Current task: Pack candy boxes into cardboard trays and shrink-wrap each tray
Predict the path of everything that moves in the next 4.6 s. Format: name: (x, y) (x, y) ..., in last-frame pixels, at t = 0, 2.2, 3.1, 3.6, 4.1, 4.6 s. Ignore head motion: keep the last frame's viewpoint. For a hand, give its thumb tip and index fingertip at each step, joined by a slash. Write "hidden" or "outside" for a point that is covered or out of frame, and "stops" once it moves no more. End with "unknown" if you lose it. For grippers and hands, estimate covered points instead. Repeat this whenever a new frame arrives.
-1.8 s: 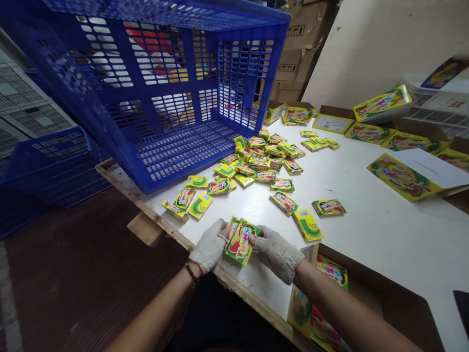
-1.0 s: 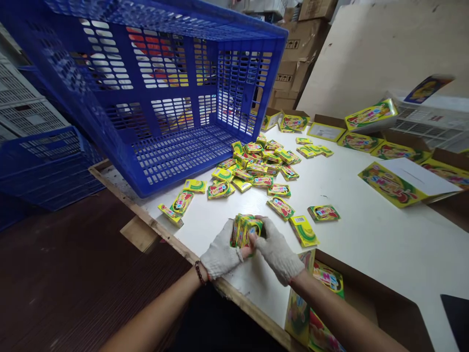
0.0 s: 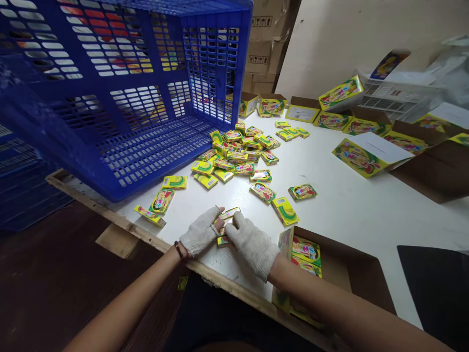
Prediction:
stack of yellow-green candy boxes: (226, 235) (337, 277) (300, 287) (304, 287) stops
yellow-green candy box: (285, 210) (285, 210) (285, 210) (286, 204) (301, 192) (332, 248)
yellow-green candy box: (262, 193) (262, 193) (262, 193) (271, 190) (265, 202) (265, 202)
left hand: (223, 218)/(226, 212) (341, 280)/(318, 261) (296, 317)/(307, 310) (265, 193)/(273, 190) (276, 192)/(270, 191) (322, 254)/(313, 247)
right hand: (233, 236)/(227, 229) (364, 319)/(348, 301) (347, 290)/(330, 276) (300, 213)/(301, 210) (311, 201)/(312, 174) (366, 253)/(349, 245)

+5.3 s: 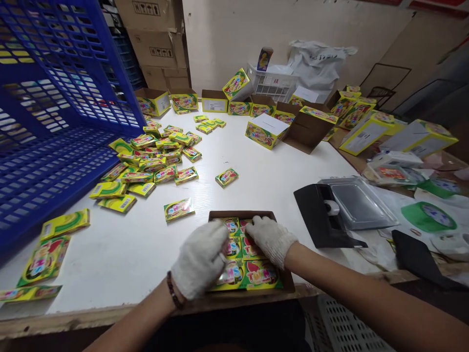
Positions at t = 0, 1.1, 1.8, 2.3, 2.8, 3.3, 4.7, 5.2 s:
yellow-green candy box: (29, 293) (29, 293) (112, 260) (160, 241) (221, 244) (220, 251) stops
yellow-green candy box: (45, 259) (45, 259) (45, 259) (34, 266) (157, 232) (230, 219) (219, 228) (219, 228)
yellow-green candy box: (65, 224) (65, 224) (65, 224) (65, 224) (65, 224) (65, 224) (176, 231) (216, 218)
left hand: (222, 237)/(225, 232) (260, 286)/(250, 265) (105, 292)/(91, 261) (95, 247)/(79, 240) (156, 241)/(147, 223) (210, 236)/(220, 211) (183, 236)/(175, 228) (227, 232)/(219, 202)
right hand: (256, 237)/(250, 233) (258, 222)/(256, 223) (241, 225)/(228, 225) (174, 239)/(162, 237) (243, 241)/(227, 244) (234, 221)/(233, 207) (238, 228)/(226, 215) (230, 237)/(227, 205)

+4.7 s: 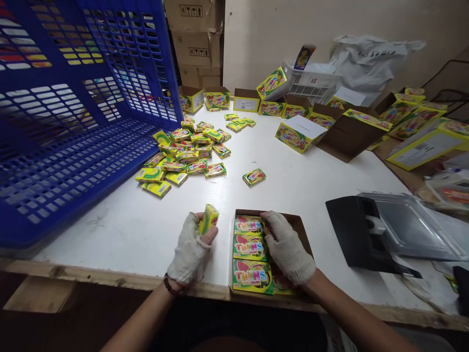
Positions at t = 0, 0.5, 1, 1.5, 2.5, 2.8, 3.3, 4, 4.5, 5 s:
yellow-green candy box: (209, 220) (255, 213) (271, 248) (283, 275) (289, 279) stops
yellow-green candy box: (156, 187) (156, 187) (156, 187) (174, 194) (285, 235) (271, 258) (281, 254) stops
yellow-green candy box: (149, 174) (149, 174) (149, 174) (149, 174) (149, 174) (158, 177) (204, 208) (254, 218) (255, 243) hidden
left hand: (216, 226)/(206, 217) (266, 229)/(254, 199) (199, 193)/(193, 188) (176, 192)/(178, 189) (222, 200)/(220, 187) (167, 179)/(157, 181) (208, 205)/(208, 201) (260, 218)/(255, 217) (274, 268)/(273, 254) (274, 269)/(268, 255)
right hand: (267, 229)/(255, 214) (269, 235)/(263, 203) unknown

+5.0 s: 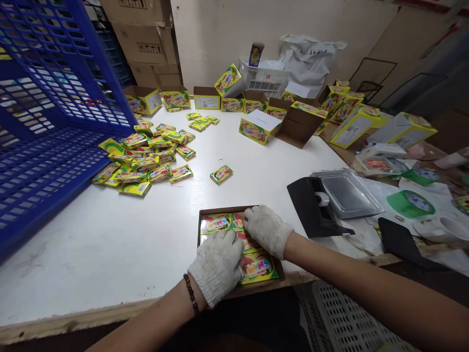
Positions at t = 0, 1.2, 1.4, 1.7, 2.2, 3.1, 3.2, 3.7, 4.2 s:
yellow-green candy box: (221, 174) (228, 179) (232, 177) (256, 246) (255, 265) (261, 268) stops
yellow-green candy box: (131, 177) (145, 191) (145, 194) (216, 255) (229, 267) (222, 276) stops
yellow-green candy box: (136, 188) (148, 204) (149, 208) (145, 210) (145, 210) (156, 214) (161, 217) (164, 211) (184, 216)
yellow-green candy box: (181, 173) (181, 173) (181, 173) (181, 173) (181, 173) (181, 173) (178, 176) (206, 188) (245, 219)
left hand: (244, 261)/(238, 249) (142, 193)/(141, 191) (149, 198)/(142, 193) (208, 260)/(213, 236) (213, 273)/(230, 265) (158, 219)/(159, 206) (163, 224)/(159, 206) (163, 218)/(166, 213) (187, 221)/(179, 210)
right hand: (249, 227)/(249, 226) (231, 187)/(230, 180) (235, 186)/(235, 175) (274, 252)/(247, 229) (269, 271)/(257, 264) (193, 183)/(188, 178) (187, 181)/(182, 175) (212, 194)/(212, 189) (255, 225)/(244, 211)

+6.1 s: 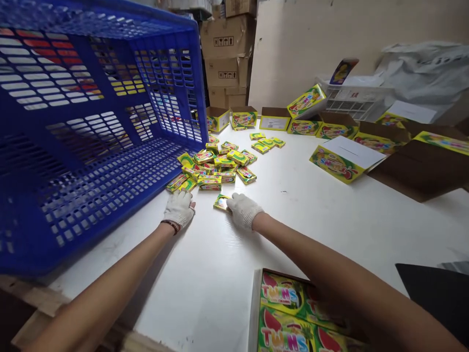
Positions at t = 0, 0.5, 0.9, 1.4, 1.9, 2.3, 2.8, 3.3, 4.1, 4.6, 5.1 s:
yellow-green candy box: (222, 202) (248, 225) (250, 229) (341, 304) (331, 308) (327, 300) hidden hidden hidden hidden hidden
yellow-green candy box: (187, 187) (189, 208) (199, 226) (293, 294) (295, 293) (284, 288) stops
yellow-green candy box: hidden hidden hidden hidden hidden hidden hidden hidden (216, 339) outside outside
yellow-green candy box: hidden hidden hidden hidden hidden hidden hidden hidden outside outside (230, 337)
yellow-green candy box: hidden hidden hidden hidden hidden hidden hidden (237, 188) (263, 247) stops
left hand: (192, 204)/(191, 200) (183, 202)/(185, 206) (190, 228)/(204, 223) (284, 305)/(288, 272) (300, 324)/(301, 282) outside/(296, 306) (231, 192)/(228, 183) (230, 182)/(224, 177) (211, 312)/(206, 298) outside/(251, 307) outside/(220, 330)
right hand: (234, 215)/(231, 211) (250, 229)/(251, 225) (256, 229)/(246, 225) (346, 318)/(331, 281) (326, 333)/(323, 279) (318, 344)/(307, 285) (305, 341)/(288, 298) (310, 321)/(289, 300) (323, 342)/(304, 303) outside/(269, 314) outside

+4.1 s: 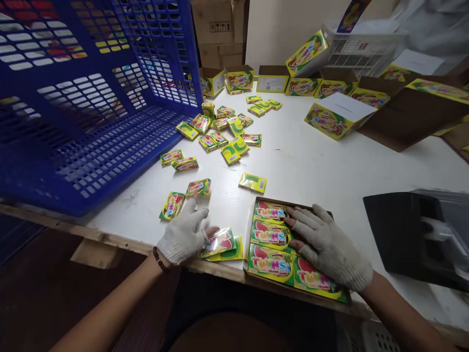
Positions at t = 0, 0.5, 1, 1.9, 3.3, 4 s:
yellow-green candy box: (218, 242) (263, 223) (264, 259) (267, 269) stops
yellow-green candy box: (229, 251) (229, 251) (229, 246) (264, 229) (266, 235) (266, 235)
yellow-green candy box: (198, 189) (198, 187) (198, 187) (198, 187) (278, 208) (263, 211)
left hand: (214, 229)/(209, 222) (258, 249)/(241, 211) (225, 255)/(221, 242) (255, 228)/(252, 223) (265, 217)/(273, 190) (224, 205)/(213, 183)
right hand: (293, 236)/(282, 217) (261, 232)/(253, 211) (265, 246)/(265, 256) (264, 241)/(255, 219) (286, 203)/(281, 193) (264, 225)/(257, 203)

